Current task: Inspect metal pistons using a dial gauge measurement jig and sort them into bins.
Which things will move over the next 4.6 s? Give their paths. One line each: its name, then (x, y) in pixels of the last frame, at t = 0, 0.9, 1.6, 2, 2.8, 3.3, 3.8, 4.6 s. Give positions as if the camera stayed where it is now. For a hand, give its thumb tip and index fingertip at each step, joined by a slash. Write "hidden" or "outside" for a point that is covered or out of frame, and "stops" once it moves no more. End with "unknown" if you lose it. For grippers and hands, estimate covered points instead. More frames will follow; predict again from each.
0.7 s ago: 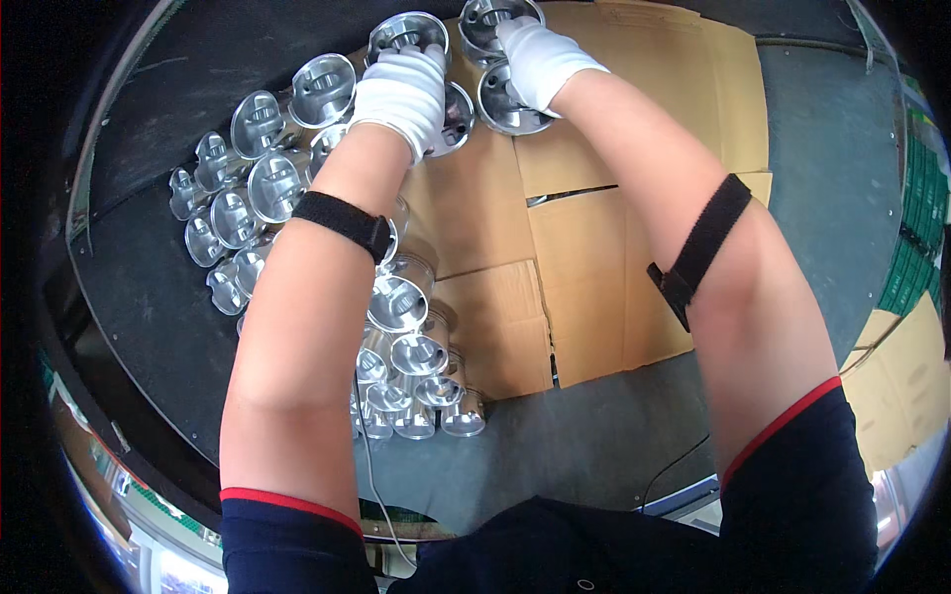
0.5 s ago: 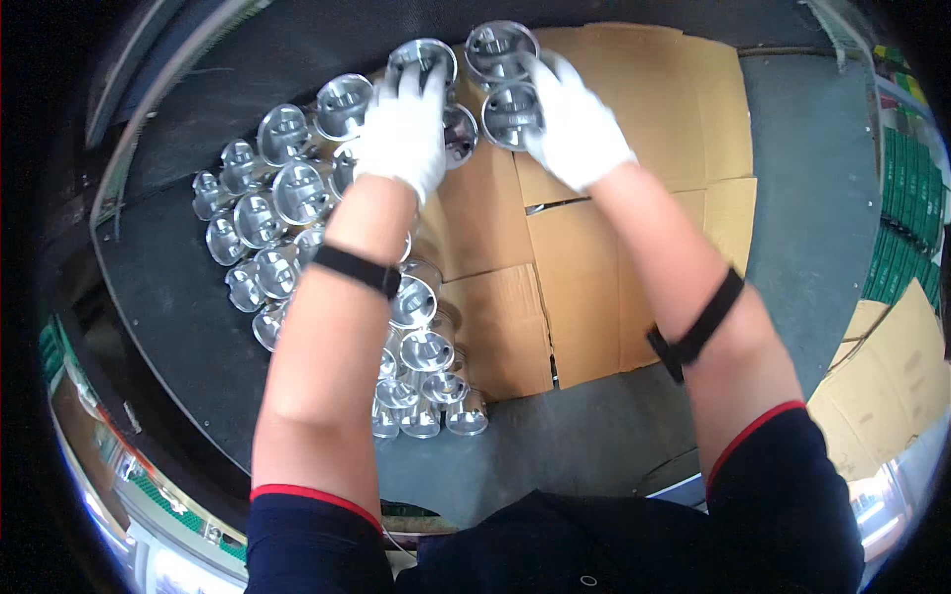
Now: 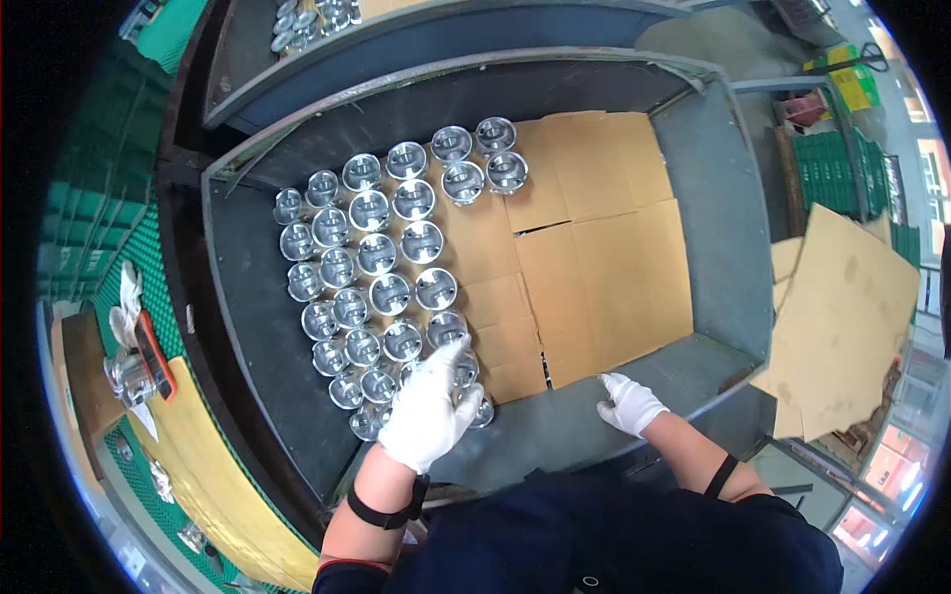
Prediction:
left hand: (473, 392)/(459, 341) outside outside outside outside outside outside outside
right hand: (600, 404)/(602, 373) (541, 490)/(522, 469) outside outside outside outside outside outside

